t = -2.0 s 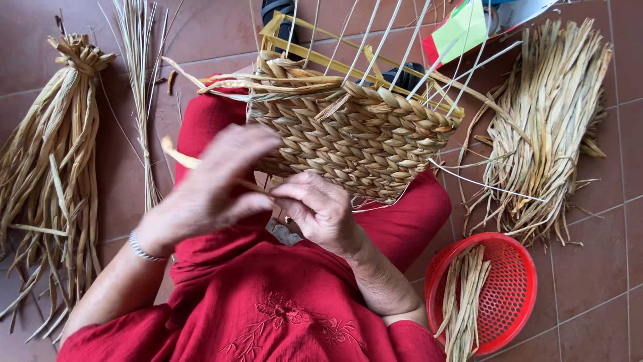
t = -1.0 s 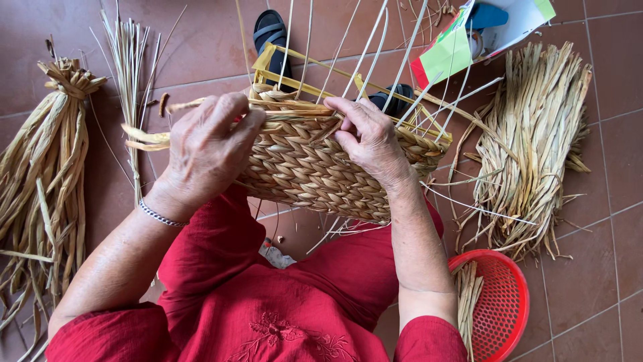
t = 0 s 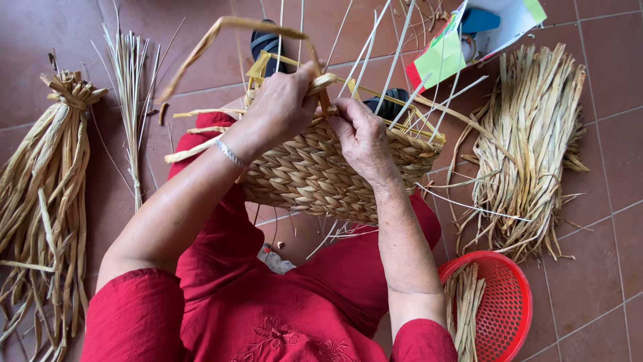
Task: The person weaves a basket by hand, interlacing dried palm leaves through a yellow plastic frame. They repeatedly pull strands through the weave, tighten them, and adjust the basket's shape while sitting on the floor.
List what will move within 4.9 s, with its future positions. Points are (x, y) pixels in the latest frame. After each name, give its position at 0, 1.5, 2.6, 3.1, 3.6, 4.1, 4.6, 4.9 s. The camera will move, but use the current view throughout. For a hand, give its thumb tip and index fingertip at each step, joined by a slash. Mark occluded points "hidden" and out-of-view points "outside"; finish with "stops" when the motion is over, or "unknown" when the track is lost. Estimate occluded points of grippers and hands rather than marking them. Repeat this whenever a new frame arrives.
left hand: (316, 92)/(321, 80) (308, 120)/(311, 99) (243, 138)/(244, 127) (282, 177)/(299, 148) (282, 133)/(292, 107) (293, 81)/(291, 74) (268, 167)/(281, 141) (267, 104)/(264, 73)
right hand: (333, 115)/(333, 106) (319, 127)/(320, 123) (313, 117)/(308, 104) (310, 105)/(313, 99) (313, 108)/(312, 99) (315, 104)/(313, 95) (301, 105)/(299, 100) (299, 103)/(302, 103)

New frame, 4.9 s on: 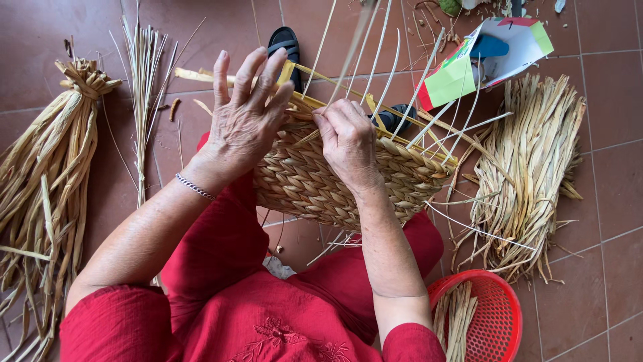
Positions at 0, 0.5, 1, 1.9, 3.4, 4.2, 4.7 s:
left hand: (285, 113)/(286, 83) (268, 122)/(267, 111) (267, 137)/(262, 109) (276, 124)/(279, 106) (275, 155)/(298, 128) (253, 134)/(245, 126) (248, 130)/(247, 110)
right hand: (317, 115)/(321, 115) (318, 106)/(326, 110) (320, 100)/(313, 98) (317, 108)/(322, 101) (310, 107)/(310, 101) (312, 103)/(318, 103) (310, 101)/(300, 93)

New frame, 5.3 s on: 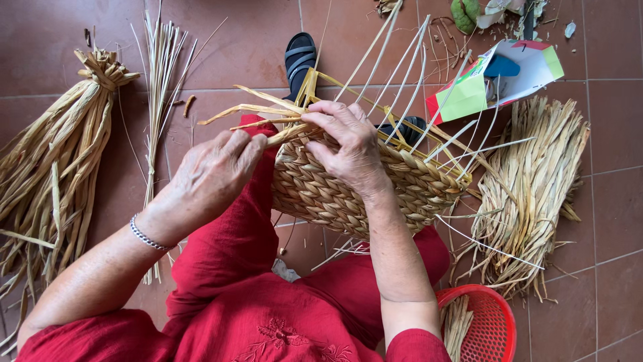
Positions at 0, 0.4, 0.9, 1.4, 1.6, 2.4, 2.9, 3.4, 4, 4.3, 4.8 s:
left hand: (243, 168)/(260, 139) (282, 121)/(290, 99) (299, 124)/(310, 108) (297, 128)/(310, 113) (305, 127)/(314, 112) (303, 108)/(318, 105) (312, 106)/(314, 106) (309, 101)/(321, 104) (264, 59)/(272, 65) (269, 64)/(287, 53) (258, 58)/(259, 63)
right hand: (313, 142)/(309, 119) (313, 139)/(314, 130) (314, 141)/(314, 134) (314, 139)/(312, 129) (312, 140)/(310, 129) (295, 129)/(311, 125) (305, 131)/(317, 130) (305, 128)/(321, 126) (340, 118)/(347, 115) (350, 140)/(354, 137) (320, 142)/(314, 115)

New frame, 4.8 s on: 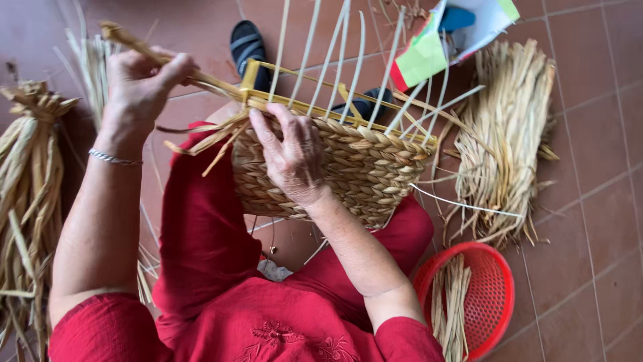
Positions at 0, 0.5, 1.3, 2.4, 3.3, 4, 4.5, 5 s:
woven basket on yellow frame: (330, 156) (322, 149) (319, 143) (318, 146) (323, 140) (326, 147) (325, 144) (324, 142)
left hand: (186, 61)/(190, 66) (240, 80)/(228, 78) (276, 162)/(284, 137) (239, 83)/(236, 77) (242, 65)/(256, 82) (257, 56)/(250, 54) (284, 86)/(286, 82) (286, 110)/(295, 94)
right hand: (270, 135)/(253, 109) (280, 102)/(272, 95) (270, 110)/(264, 106) (275, 102)/(290, 107) (239, 131)/(258, 131) (278, 78)/(282, 78) (312, 122)/(302, 103) (302, 146)/(291, 120)

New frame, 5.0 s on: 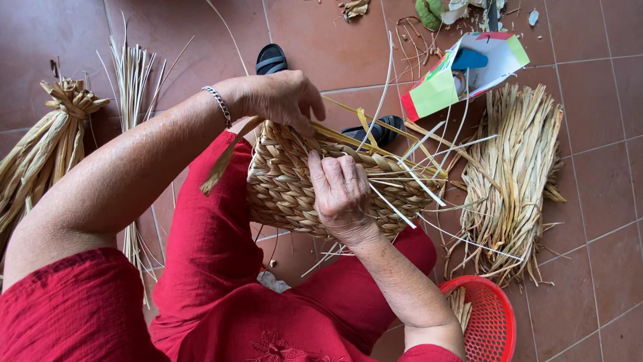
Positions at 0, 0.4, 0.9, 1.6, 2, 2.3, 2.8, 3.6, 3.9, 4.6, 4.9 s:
left hand: (307, 139)/(316, 124) (316, 125)/(323, 115) (268, 61)/(279, 78) (273, 125)/(280, 108) (282, 131)/(290, 108) (282, 107)/(282, 98) (302, 130)/(297, 113) (295, 109)/(284, 94) (304, 127)/(314, 114) (300, 135)/(294, 129) (301, 119)/(300, 111)
right hand: (319, 173)/(312, 150) (324, 156)/(322, 142) (327, 120)/(337, 124) (285, 117)/(289, 89) (308, 132)/(311, 120) (313, 133)/(313, 123) (306, 153)/(305, 126) (308, 132)/(314, 107) (304, 156)/(295, 138) (332, 136)/(345, 139) (328, 145)/(344, 156)

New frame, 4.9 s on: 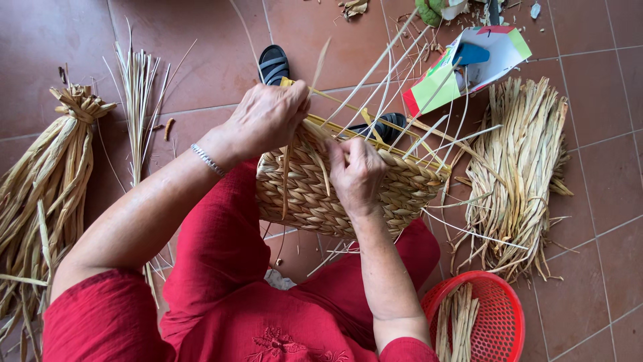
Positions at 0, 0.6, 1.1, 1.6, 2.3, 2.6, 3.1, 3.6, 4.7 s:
left hand: (300, 114)/(298, 106) (311, 114)/(323, 106) (304, 129)/(320, 123) (312, 139)/(316, 119) (312, 106)/(312, 93) (309, 114)/(324, 89) (328, 119)/(325, 116) (311, 151)/(335, 131) (303, 144)/(301, 136)
right hand: (327, 139)/(343, 150) (279, 159)/(305, 133) (335, 130)/(329, 119) (335, 128)/(339, 140) (329, 141)/(345, 155) (353, 156)/(362, 138) (335, 166)/(346, 155) (342, 144)/(341, 139) (316, 138)/(335, 137)

